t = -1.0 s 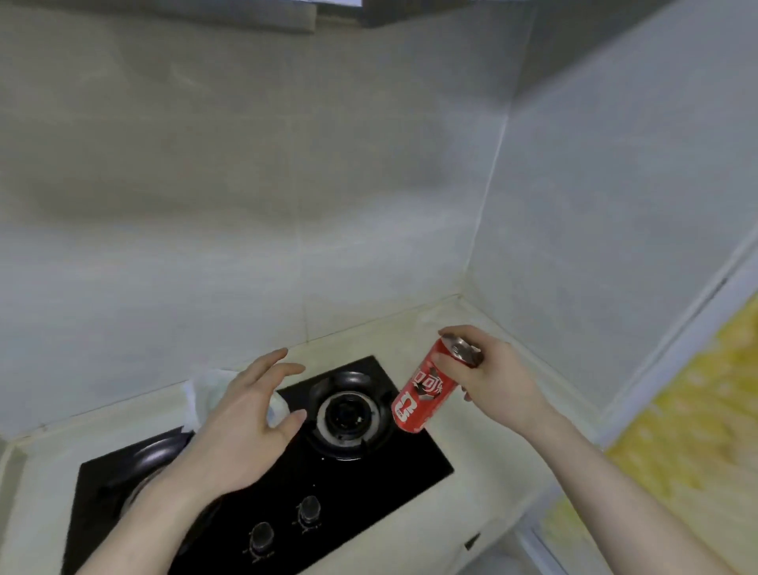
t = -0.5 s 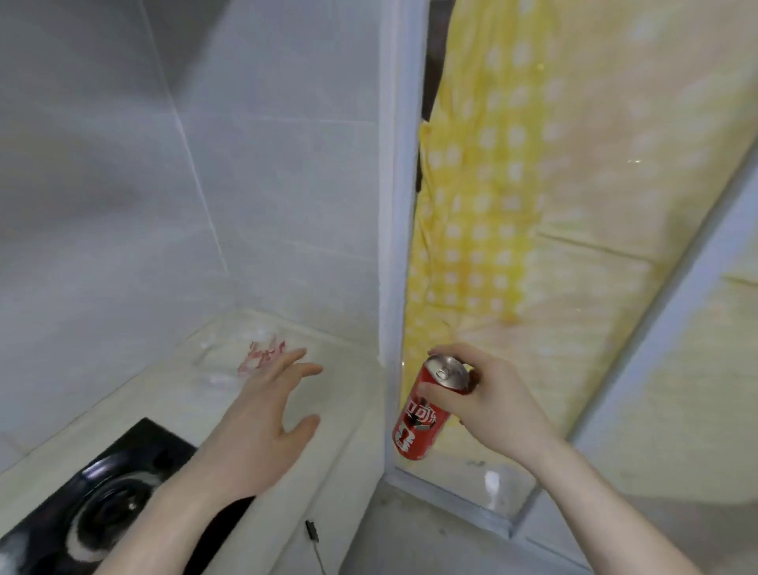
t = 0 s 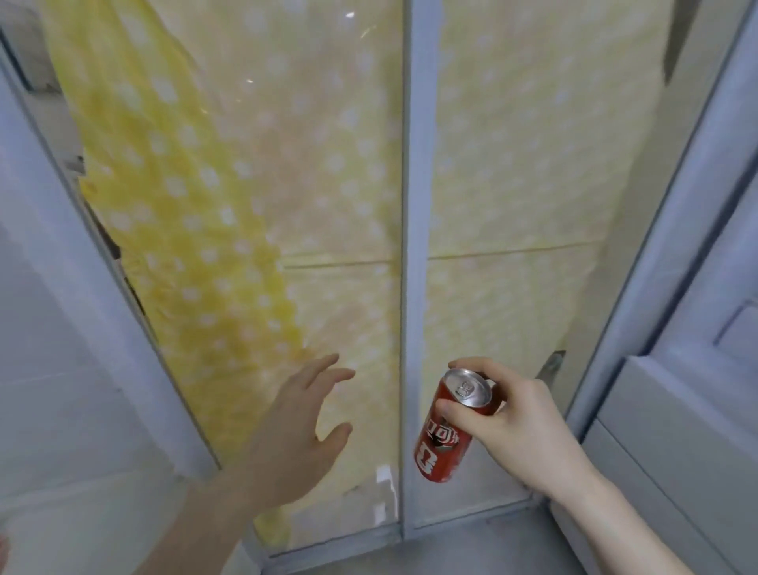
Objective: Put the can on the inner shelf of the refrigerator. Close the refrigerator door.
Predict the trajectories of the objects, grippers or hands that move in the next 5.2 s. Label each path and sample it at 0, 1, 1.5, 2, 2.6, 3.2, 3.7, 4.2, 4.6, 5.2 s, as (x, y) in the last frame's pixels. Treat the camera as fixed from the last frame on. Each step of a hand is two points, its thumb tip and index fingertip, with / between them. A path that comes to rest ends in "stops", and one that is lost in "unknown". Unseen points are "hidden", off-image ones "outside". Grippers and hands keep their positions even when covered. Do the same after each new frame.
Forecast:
red cola can: (451, 426) outside outside outside outside outside outside outside outside outside
left hand: (352, 418)/(357, 370) (676, 294)/(707, 268) (757, 273)/outside outside outside outside outside outside outside outside
right hand: (441, 409)/(449, 381) outside outside outside outside outside outside outside outside outside

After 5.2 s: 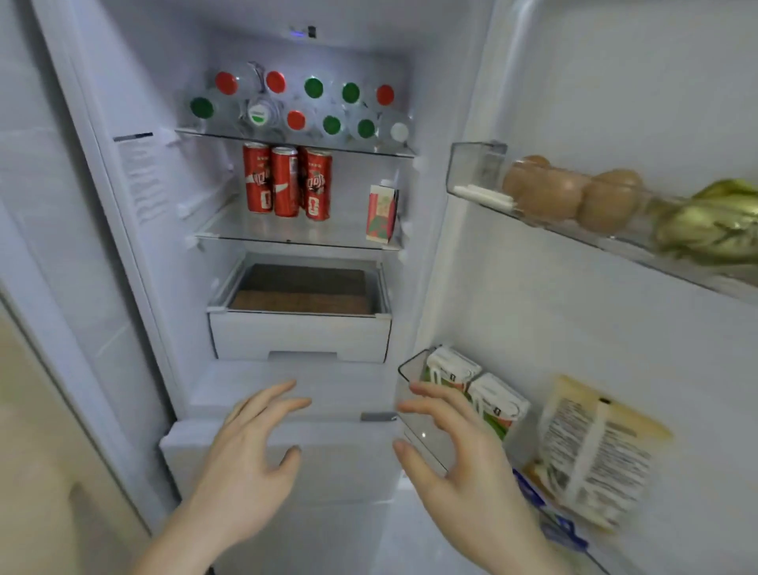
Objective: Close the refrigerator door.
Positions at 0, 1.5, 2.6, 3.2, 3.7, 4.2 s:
white refrigerator door: (604, 285) (604, 285) (301, 227) (316, 210) (331, 206) (328, 209)

